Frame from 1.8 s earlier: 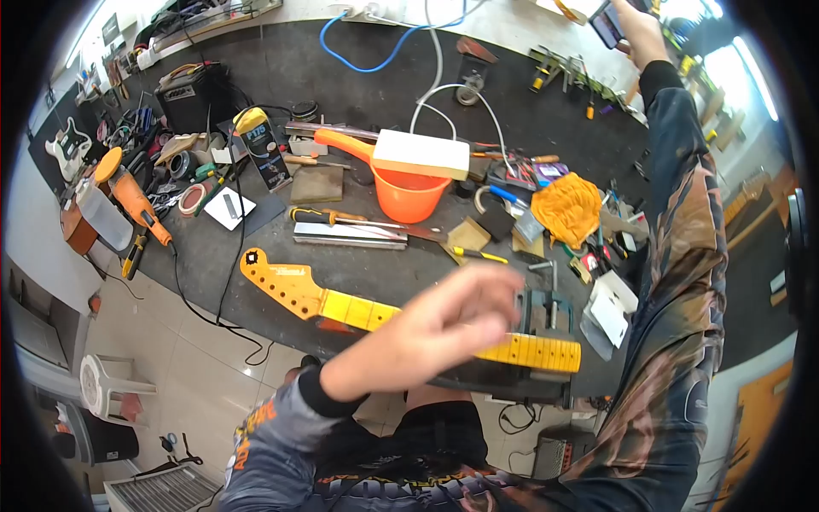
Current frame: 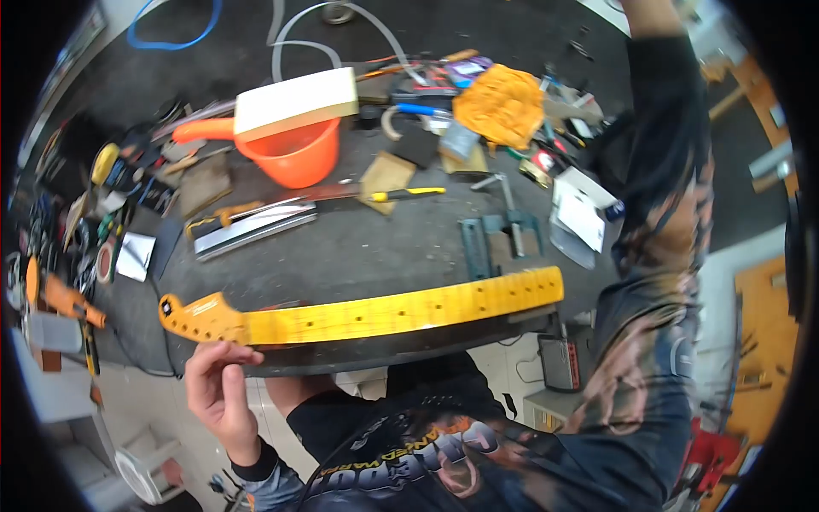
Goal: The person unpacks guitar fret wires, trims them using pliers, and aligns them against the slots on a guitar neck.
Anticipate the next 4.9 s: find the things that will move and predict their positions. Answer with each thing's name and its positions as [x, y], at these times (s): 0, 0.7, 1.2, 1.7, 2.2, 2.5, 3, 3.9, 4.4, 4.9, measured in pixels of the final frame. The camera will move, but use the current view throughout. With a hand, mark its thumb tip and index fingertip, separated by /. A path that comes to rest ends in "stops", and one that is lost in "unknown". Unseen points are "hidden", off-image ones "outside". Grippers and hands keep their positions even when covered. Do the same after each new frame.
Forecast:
white paper sleeve: [580, 218] [579, 214] [592, 214] [584, 221] [611, 222] [587, 170] [563, 130] stops
clear plastic tray of fret wires: hidden hidden hidden [558, 199] [571, 208] [497, 209] [392, 257] stops
left hand: [237, 364]/[229, 341] [501, 334]/[518, 320] [588, 210]/[571, 197] [588, 209]/[576, 197] [568, 192]/[556, 190] [490, 188]/[483, 194] [370, 238]/[366, 244] [388, 409]/[396, 408] [394, 376]/[419, 344] [561, 394]/[569, 367]
right hand: outside [582, 238]/[587, 209] [593, 240]/[602, 205] [609, 222]/[604, 228] [641, 225]/[631, 234] [623, 171]/[613, 182] [579, 247]/[586, 217] [575, 263]/[587, 227] [431, 343]/[461, 287] [558, 381]/[561, 374]

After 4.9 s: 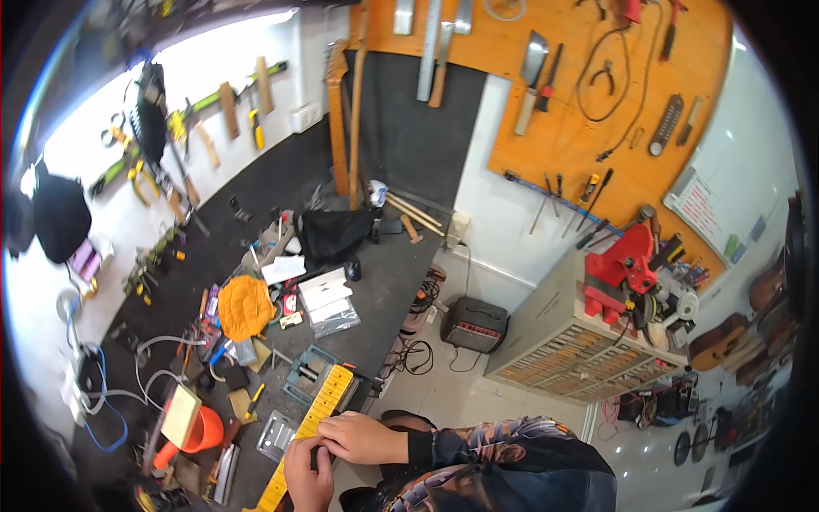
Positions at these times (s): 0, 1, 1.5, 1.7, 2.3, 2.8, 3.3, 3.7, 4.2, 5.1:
left hand: [324, 450]/[321, 439] [486, 284]/[487, 280] [448, 286]/[446, 283] [444, 281]/[442, 278] [473, 269]/[470, 265] [484, 264]/[483, 262] [485, 281]/[484, 279] [453, 345]/[453, 343] [412, 388]/[412, 383] [361, 374]/[357, 372]
right hand: [326, 444]/[329, 439] [470, 278]/[465, 273] [440, 302]/[423, 300] [435, 302]/[419, 300] [459, 292]/[446, 288] [468, 289]/[465, 291] [475, 303]/[476, 306] [456, 365]/[453, 360] [412, 409]/[414, 403] [368, 380]/[371, 373]

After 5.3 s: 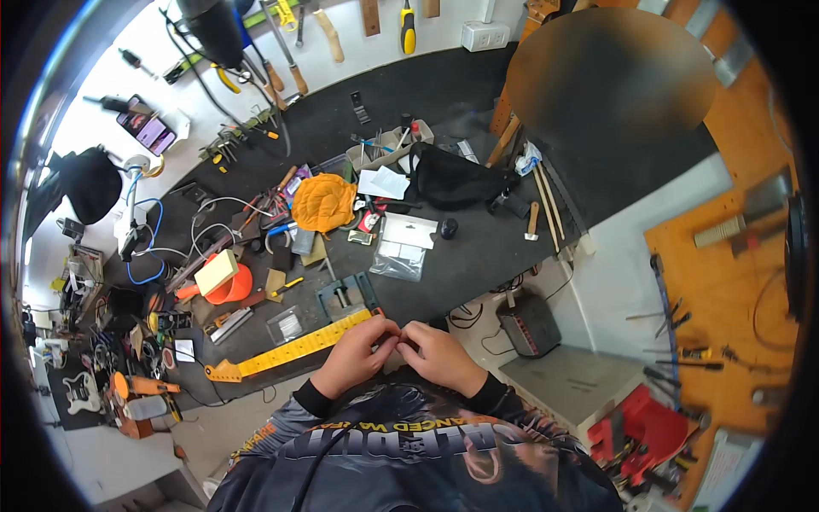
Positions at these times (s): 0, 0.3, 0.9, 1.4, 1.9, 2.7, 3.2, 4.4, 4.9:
white paper sleeve: [383, 183] [383, 183] [375, 182] [389, 139] [395, 162] stops
orange polishing cloth: [324, 202] [324, 202] [324, 202] [324, 202] [324, 202] [326, 180] [363, 136] [360, 174] [360, 174]
left hand: [398, 342]/[398, 335] [449, 309]/[453, 301] [437, 291]/[438, 281] [404, 295]/[402, 289] [404, 304]/[401, 297] [397, 319]/[393, 315] [404, 323]/[400, 316] [412, 362]/[413, 358] [474, 412]/[480, 408]
right hand: [401, 349]/[407, 342] [456, 276]/[455, 273] [399, 192]/[388, 175] [399, 148]/[397, 133] [363, 170]/[354, 164] [336, 160]/[325, 154] [369, 109]/[361, 103] [430, 327]/[425, 322] [479, 395]/[477, 387]

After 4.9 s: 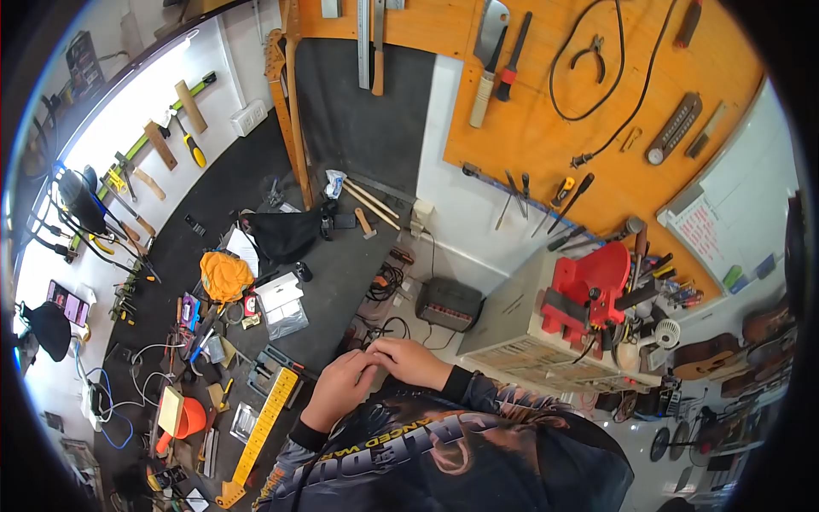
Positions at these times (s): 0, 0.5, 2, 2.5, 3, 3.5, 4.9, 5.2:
yellow-handled cutting pliers: hidden hidden [88, 249] [108, 257] [127, 342] [191, 486] outside outside
left hand: [374, 369]/[376, 362] [358, 385]/[360, 378] [388, 490]/[388, 487] [373, 485]/[372, 483] outside [219, 479]/[192, 461] outside outside
right hand: [376, 357]/[372, 354] [362, 377]/[357, 373] [145, 352]/[140, 346] [112, 255]/[115, 245] [139, 334]/[140, 329] [206, 477]/[195, 471] outside outside

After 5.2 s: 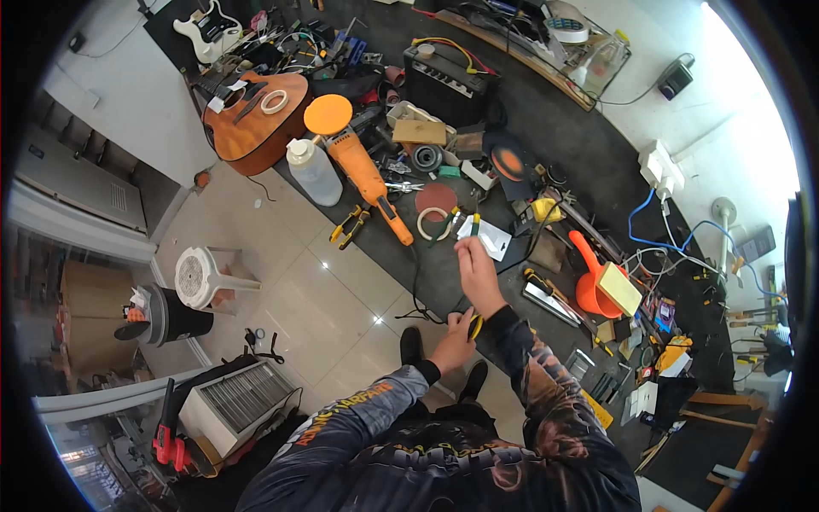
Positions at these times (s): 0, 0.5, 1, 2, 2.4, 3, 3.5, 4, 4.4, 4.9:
green-and-yellow-handled fret nippers: [465, 220] [522, 295] [518, 385] [501, 305] [488, 311] [496, 389] [489, 422] [476, 420] [466, 413] [516, 400]
single metal fret wire: hidden hidden hidden hidden hidden hidden hidden hidden [583, 373] [580, 403]
left hand: [469, 339]/[471, 308] [461, 345]/[450, 319] [538, 417]/[523, 363] [508, 320]/[509, 318] [495, 340]/[512, 313] [497, 409]/[506, 378] [494, 435]/[489, 417] [477, 438]/[483, 427] [469, 433]/[478, 411] [513, 414]/[524, 391]
right hand: [465, 249]/[461, 248] [525, 366]/[523, 362] [512, 438]/[514, 428] [467, 426]/[470, 423] [501, 393]/[504, 389] [527, 427]/[527, 419] [581, 373]/[585, 369] [586, 375]/[588, 373] [587, 373]/[589, 371] [583, 409]/[581, 405]

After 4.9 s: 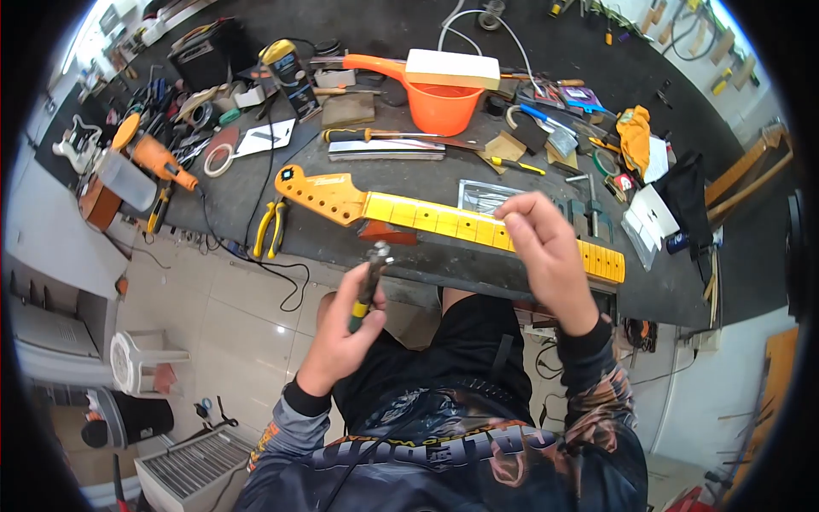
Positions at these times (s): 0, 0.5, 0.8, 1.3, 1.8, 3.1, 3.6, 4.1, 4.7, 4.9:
green-and-yellow-handled fret nippers: [369, 287] [465, 300] [471, 312] [485, 296] [469, 311] [407, 318] [406, 319] [406, 320] [376, 310] [371, 310]
single metal fret wire: [493, 214] [507, 272] [509, 279] [520, 263] [502, 277] [430, 285] [428, 285] [428, 285] [427, 284] [421, 285]
left hand: [383, 317]/[376, 265] [453, 335]/[460, 280] [460, 345]/[464, 295] [473, 330]/[478, 281] [457, 341]/[462, 297] [404, 341]/[397, 302] [401, 346]/[395, 301] [402, 343]/[397, 306] [387, 324]/[384, 319] [385, 323]/[383, 308]
right hand: [509, 222]/[499, 218] [514, 280]/[511, 269] [516, 289]/[512, 277] [527, 276]/[522, 265] [507, 288]/[504, 276] [437, 293]/[431, 285] [435, 293]/[430, 285] [435, 294]/[432, 285] [433, 292]/[432, 286] [432, 293]/[426, 291]

